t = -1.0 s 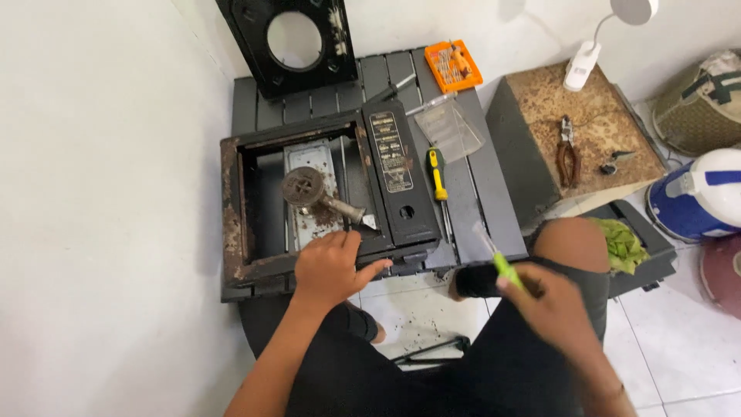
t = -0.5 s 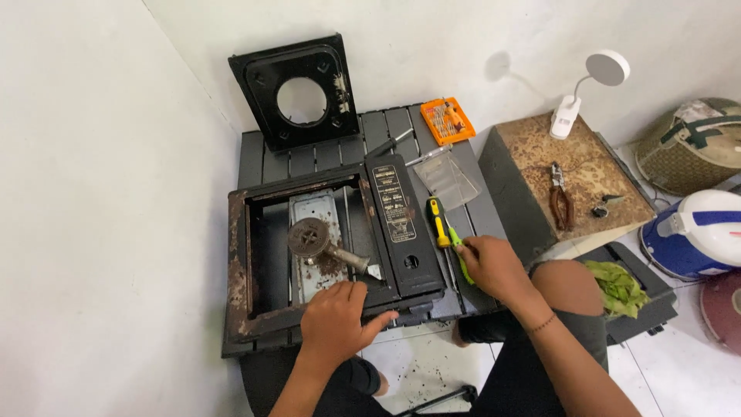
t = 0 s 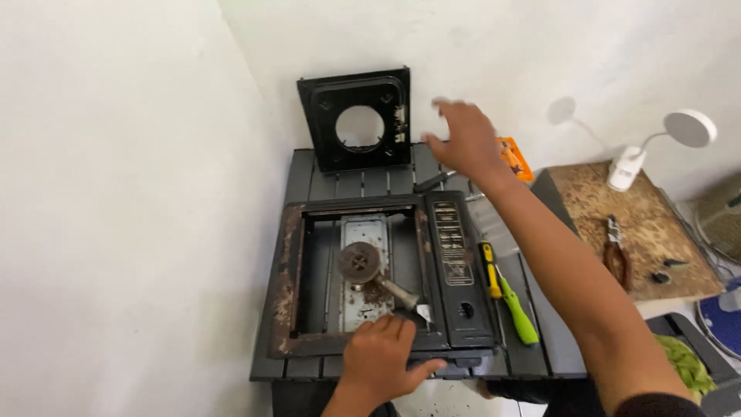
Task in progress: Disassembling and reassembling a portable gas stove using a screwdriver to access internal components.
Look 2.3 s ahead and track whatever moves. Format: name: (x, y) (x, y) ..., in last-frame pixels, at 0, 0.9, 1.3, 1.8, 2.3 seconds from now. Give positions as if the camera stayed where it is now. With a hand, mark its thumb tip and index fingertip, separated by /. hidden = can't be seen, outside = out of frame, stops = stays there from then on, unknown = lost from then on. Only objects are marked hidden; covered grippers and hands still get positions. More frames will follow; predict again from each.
black stove top plate with round hole: (358, 122) (385, 152) (369, 255) (361, 257) (361, 264)
left hand: (445, 363)/(406, 338) (319, 303)/(288, 266) (346, 336)/(287, 277) (337, 339)/(283, 283) (342, 333)/(312, 290)
right hand: (423, 135)/(433, 104) (453, 118)/(448, 133) (419, 223)/(418, 227) (400, 226)/(423, 216) (406, 234)/(425, 233)

